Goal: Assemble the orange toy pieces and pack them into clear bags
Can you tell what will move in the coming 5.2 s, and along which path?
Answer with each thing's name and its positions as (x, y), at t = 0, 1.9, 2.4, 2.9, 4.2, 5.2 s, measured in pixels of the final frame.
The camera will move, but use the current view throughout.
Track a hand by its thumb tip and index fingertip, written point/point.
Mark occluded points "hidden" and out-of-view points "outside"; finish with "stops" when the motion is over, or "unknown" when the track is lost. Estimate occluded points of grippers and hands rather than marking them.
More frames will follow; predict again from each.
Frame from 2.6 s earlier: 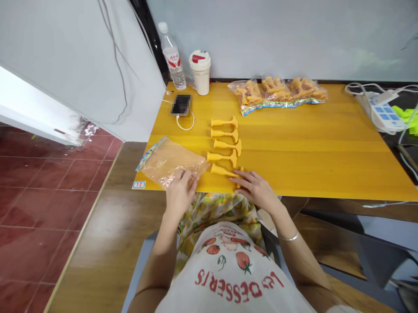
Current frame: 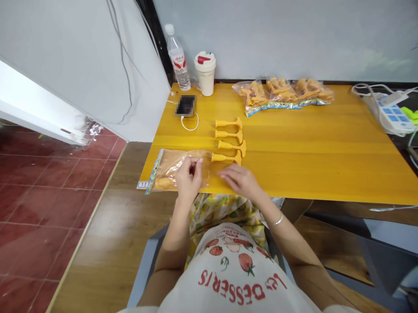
clear plastic bag with colorful header: (178, 170) (195, 165) (193, 163) (194, 163) (202, 165) (199, 166)
orange toy piece: (167, 183) (182, 174) (184, 172) (185, 176) (192, 177) (189, 177)
orange toy piece: (227, 158) (193, 168) (194, 166) (194, 164) (201, 167) (196, 168)
orange toy piece: (232, 146) (232, 146) (232, 146) (232, 146) (216, 163) (200, 158)
left hand: (200, 161)/(200, 165) (227, 170)/(227, 173) (228, 174)/(228, 176) (225, 173)/(226, 173) (235, 174)/(236, 176) (231, 174)/(232, 176)
right hand: (222, 176)/(217, 174) (206, 174)/(202, 170) unknown

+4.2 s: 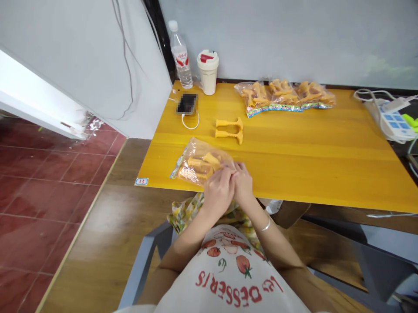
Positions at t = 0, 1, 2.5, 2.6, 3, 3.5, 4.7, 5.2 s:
orange toy piece: (215, 162) (199, 157) (200, 152) (200, 152) (202, 153) hidden hidden hidden
orange toy piece: (229, 135) (229, 135) (255, 144) (260, 149) (235, 169) (195, 159) hidden hidden
orange toy piece: (229, 123) (229, 123) (229, 123) (229, 123) (229, 123) (229, 123) (258, 150) (211, 157)
left hand: (234, 174)/(234, 176) (230, 174)/(230, 176) (227, 166)/(228, 169) (225, 163)/(225, 166) (229, 164)/(230, 164) (226, 165)/(228, 164) (224, 160)/(225, 161) (228, 170)/(231, 170)
right hand: (225, 169)/(222, 170) (221, 162)/(217, 159) (261, 138)/(263, 130) (270, 147)/(272, 141) (234, 172)/(236, 167) (213, 174)/(206, 171) (269, 148)/(271, 141) (225, 168)/(227, 163)

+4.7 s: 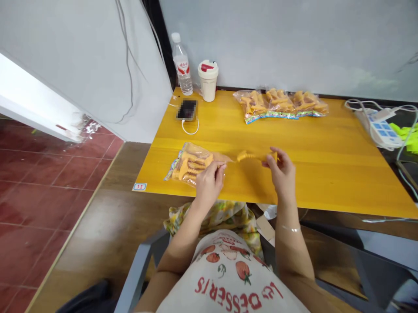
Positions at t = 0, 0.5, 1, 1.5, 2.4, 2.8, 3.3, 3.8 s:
clear plastic bag with colorful header: (197, 164) (200, 168) (202, 168) (209, 167) (238, 141) (230, 156) stops
orange toy piece: (257, 156) (211, 163) hidden hidden hidden hidden hidden hidden
left hand: (224, 166)/(225, 167) (228, 176)/(231, 176) (233, 180)/(234, 180) (217, 168)/(216, 153) (237, 114)/(232, 116) (220, 180)/(217, 178) (217, 171)/(212, 177) (221, 173)/(224, 166)
right hand: (267, 155)/(269, 148) (225, 174)/(226, 168) unknown

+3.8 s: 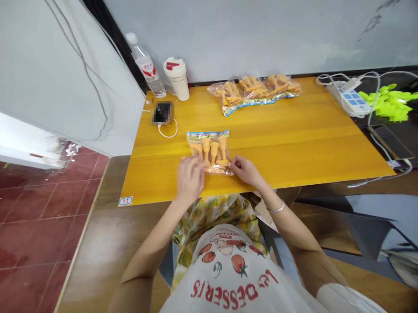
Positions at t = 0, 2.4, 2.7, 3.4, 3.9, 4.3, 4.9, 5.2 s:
clear plastic bag with colorful header: (210, 153) (205, 136) (207, 122) (207, 99) stops
clear plastic bag with colorful header: (227, 96) (227, 96) (230, 107) (238, 130) (212, 153) (215, 158) stops
left hand: (206, 170)/(206, 162) (221, 147)/(219, 131) (220, 127)/(221, 116) (218, 101)/(220, 95) (184, 129)/(179, 119) (202, 147)/(187, 137) (190, 160)/(188, 156) (188, 160)/(189, 162)

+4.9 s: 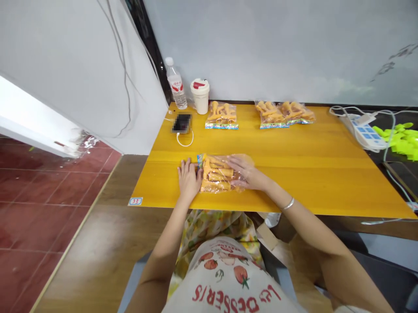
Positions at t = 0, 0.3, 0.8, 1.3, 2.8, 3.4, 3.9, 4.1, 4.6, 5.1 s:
clear plastic bag with colorful header: (223, 173) (223, 174) (221, 174) (221, 175) (218, 168) (179, 157) (219, 110) (224, 109) (221, 112) (221, 112)
orange toy piece: hidden hidden hidden hidden hidden (223, 178) (217, 189) stops
orange toy piece: hidden hidden hidden hidden hidden hidden hidden hidden (224, 160) (221, 176)
orange toy piece: hidden hidden hidden hidden hidden (230, 159) (227, 155) (229, 152) (234, 148) (228, 155)
left hand: (200, 170)/(198, 167) (198, 170)/(199, 173) (197, 169)/(197, 171) (195, 168)/(196, 170) (188, 161)/(189, 162) (142, 155)/(140, 157) (193, 121)/(194, 123) (206, 116)/(209, 116) (223, 142)/(225, 141) (219, 155)/(220, 152)
right hand: (232, 182)/(226, 162) (229, 184)/(223, 164) (229, 188)/(222, 167) (224, 195)/(218, 171) (235, 192)/(228, 169) (235, 185)/(230, 169) (230, 182)/(226, 162) (231, 180)/(229, 159) (233, 170)/(233, 154) (237, 161)/(233, 154)

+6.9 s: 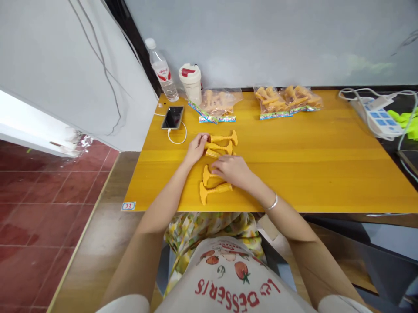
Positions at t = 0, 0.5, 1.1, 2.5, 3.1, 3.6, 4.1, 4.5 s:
orange toy piece: (216, 175) (233, 143) hidden (223, 130) stops
orange toy piece: (219, 156) (219, 156) (219, 156) (221, 161) (223, 165) (223, 165) (223, 164) (222, 172)
left hand: (205, 136)/(209, 137) (207, 137)/(210, 134) (209, 150)/(214, 135) (204, 143)/(201, 131) (221, 189)/(221, 173) (217, 187)/(210, 179) (202, 158)/(203, 147) (203, 160)/(208, 150)
right hand: (213, 169)/(213, 167) (226, 148)/(223, 128) unknown

